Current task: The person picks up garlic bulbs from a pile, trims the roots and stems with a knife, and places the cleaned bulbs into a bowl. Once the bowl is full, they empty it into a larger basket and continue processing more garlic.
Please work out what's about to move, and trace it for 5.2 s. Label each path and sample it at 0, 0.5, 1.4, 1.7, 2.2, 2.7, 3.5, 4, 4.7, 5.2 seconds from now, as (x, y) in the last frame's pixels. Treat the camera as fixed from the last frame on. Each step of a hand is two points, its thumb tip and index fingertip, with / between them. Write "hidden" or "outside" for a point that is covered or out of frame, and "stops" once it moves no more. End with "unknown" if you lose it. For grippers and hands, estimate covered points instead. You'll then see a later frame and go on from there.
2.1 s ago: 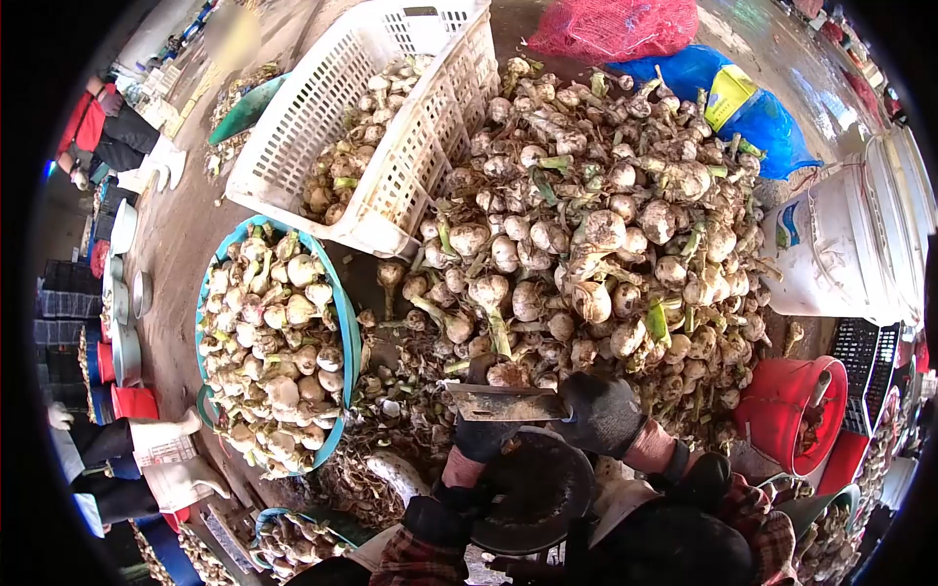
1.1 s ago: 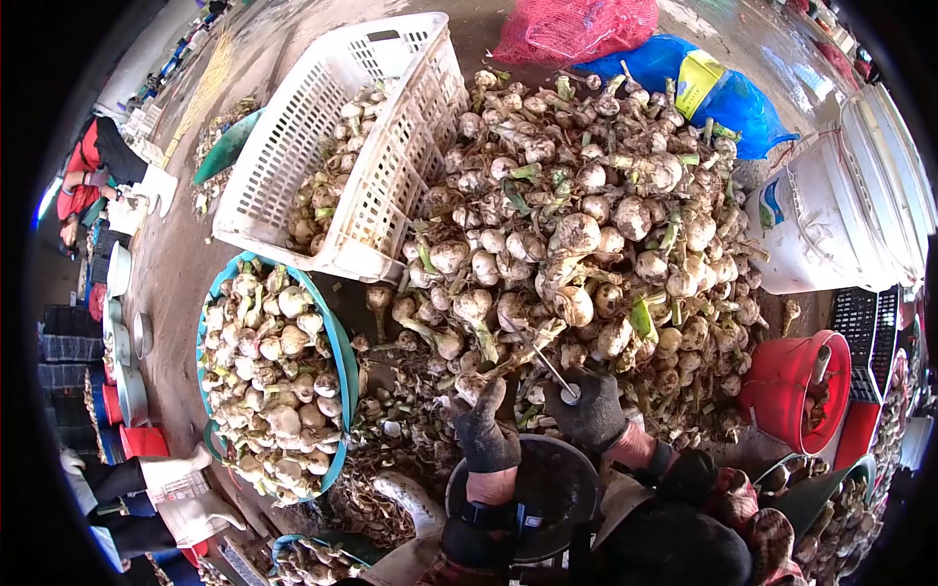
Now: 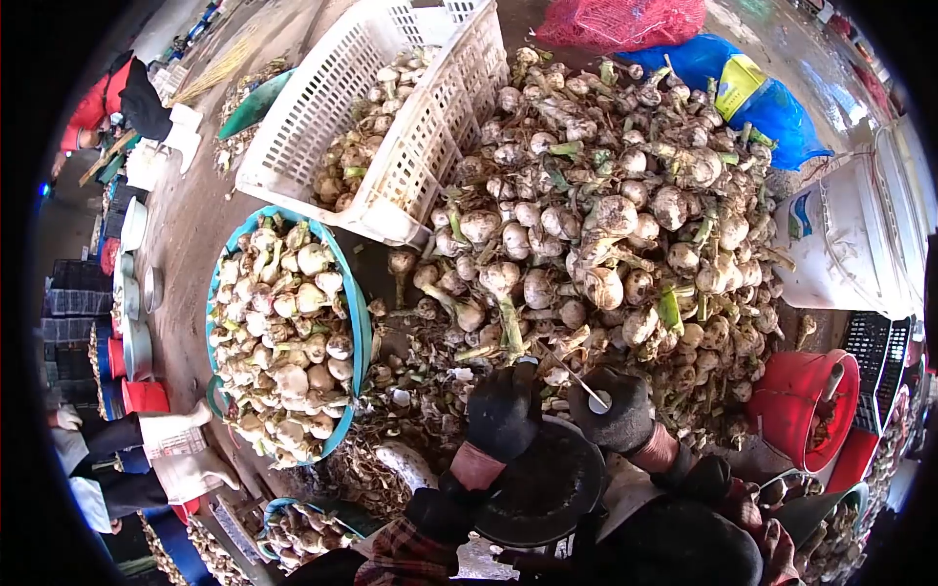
broad-bladed knife: (577, 381) (572, 372) (583, 370) (537, 403) (535, 423) (575, 350) (574, 378) (568, 360) (548, 397) (557, 411)
garlic bulb with stem: (500, 278) (500, 278) (516, 374) (523, 380) (536, 392) (477, 366) (577, 440) stops
garlic bulb with green stem: (539, 289) (539, 289) (539, 289) (539, 289) (539, 289) (539, 289) (539, 289) (542, 318) (545, 365) (554, 393)
left hand: (534, 389)/(530, 373) (527, 368)/(505, 344) (528, 389)/(484, 351) (539, 404)/(509, 360) (560, 434)/(536, 375) (495, 382)/(466, 352) (507, 327)/(500, 319) (523, 297)/(506, 281) (558, 412)/(558, 378) (576, 421)/(569, 388)
right hand: (573, 397)/(581, 392) (583, 405)/(592, 403) (586, 396)/(590, 390) (567, 415)/(580, 401) (572, 425)/(585, 400) (589, 388)/(596, 383) (583, 401)/(591, 398) (593, 397)/(600, 387) (591, 420)/(602, 393) (592, 416)/(600, 393)

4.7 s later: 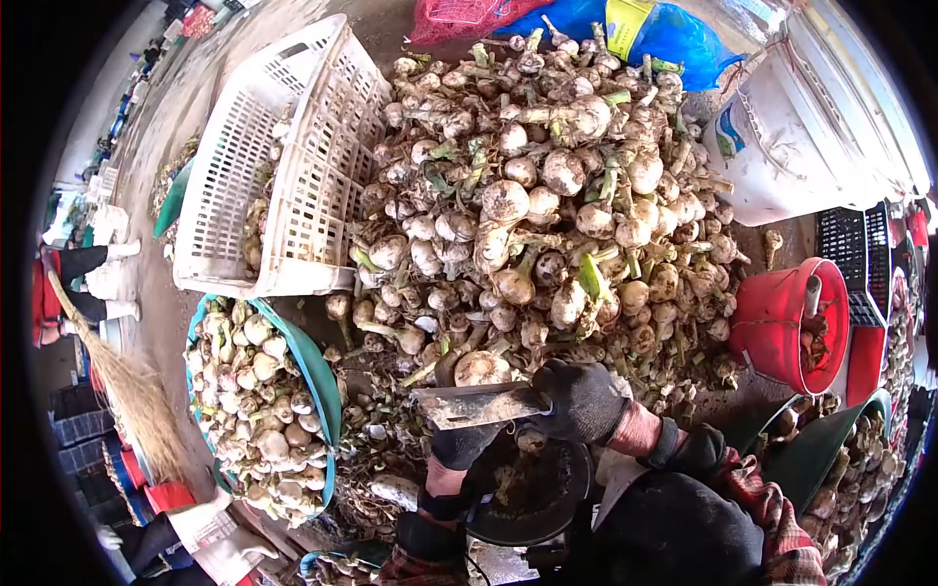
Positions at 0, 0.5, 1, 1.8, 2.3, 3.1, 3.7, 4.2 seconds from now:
broad-bladed knife: (481, 406) (505, 412) (521, 358) (515, 366) (492, 380) (515, 335) (529, 318) hidden
garlic bulb with green stem: (481, 371) (495, 397) (426, 379) (548, 454) (548, 454) hidden hidden hidden
small garlic bulb: hidden hidden hidden hidden (428, 359) (456, 369) (479, 376) hidden
left hand: (506, 414)/(491, 382) (516, 421)/(502, 390) (431, 391)/(424, 363) (449, 374)/(432, 345) (469, 407)/(446, 378) (514, 419)/(483, 386) (476, 385)/(454, 363) (419, 475)/(407, 445)
right hand: (531, 418)/(537, 387) (542, 409)/(545, 384) (530, 382)/(536, 374) (538, 392)/(549, 388) (517, 403)/(523, 395) (518, 386)/(524, 376) (521, 381)/(526, 377) (499, 361)/(491, 338)

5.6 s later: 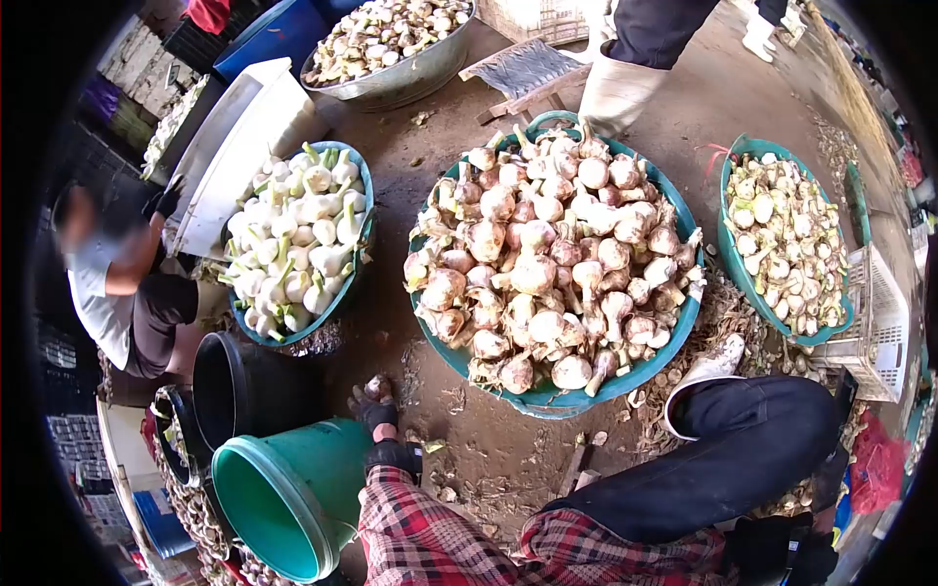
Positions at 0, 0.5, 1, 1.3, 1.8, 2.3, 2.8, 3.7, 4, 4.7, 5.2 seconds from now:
broad-bladed knife: (843, 403) (847, 396) (851, 397) (855, 398) (861, 400) (845, 406) (844, 413) (831, 497) (824, 480) (815, 476) (799, 484)
large purplish garlic bulb: (377, 390) (401, 385) (493, 329) (500, 323) (601, 335) (396, 426) (454, 416) (860, 477) (837, 512) (833, 466) (824, 475)
left hand: (387, 396)/(358, 386) (412, 395)/(387, 380) (487, 363)/(468, 324) (511, 342)/(486, 299) (623, 368)/(592, 293) (416, 431)/(397, 413) (463, 431)/(458, 399) (846, 504)/(869, 461) (826, 533)/(842, 501) (821, 490)/(840, 456) (811, 497)/(828, 471)
right hand: (815, 448)/(821, 437) (815, 455)/(824, 442) (807, 448)/(814, 437) (804, 443)/(810, 433) (825, 432)/(828, 432) (806, 448)/(811, 441) (808, 450)/(813, 443) (827, 519)/(840, 511) (814, 508)/(817, 507) (808, 503)/(813, 499) (797, 499)/(804, 497)

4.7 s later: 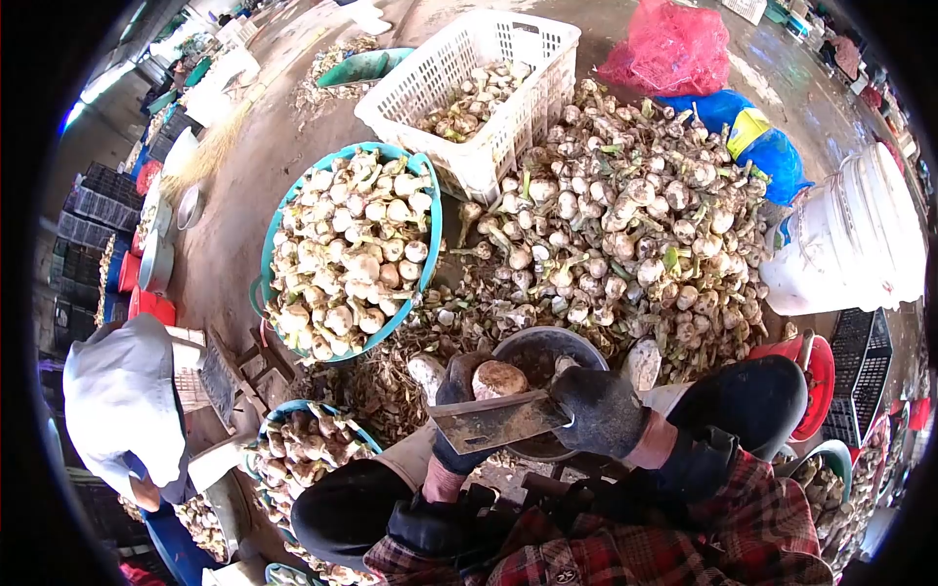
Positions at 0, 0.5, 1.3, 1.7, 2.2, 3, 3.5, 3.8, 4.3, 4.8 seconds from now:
broad-bladed knife: (498, 420) (522, 417) (537, 358) (577, 301) (521, 314) (501, 331) (479, 122) (506, 211) (525, 288) (515, 332)
large purplish garlic bulb: (498, 381) (512, 391) (498, 386) (506, 405) hidden hidden hidden hidden hidden hidden
teal basket of purplish garlic: (308, 461) (308, 461) (308, 461) (308, 461) (308, 461) (333, 510) (336, 514) (354, 526) stops
left hand: (528, 408)/(489, 361) (539, 419)/(513, 378) (493, 393)/(508, 361) (522, 409)/(489, 364) outside (406, 567)/(409, 566) (412, 571)/(417, 574) outside outside (447, 578)/(442, 574)
right hand: (549, 420)/(556, 399) (558, 405)/(565, 385) (554, 376)/(550, 349) (583, 345)/(592, 339) (530, 361)/(540, 357) (519, 374)/(530, 368) (506, 187)/(530, 174) (528, 259)/(548, 247) (545, 334)/(561, 321) (535, 369)/(549, 364)

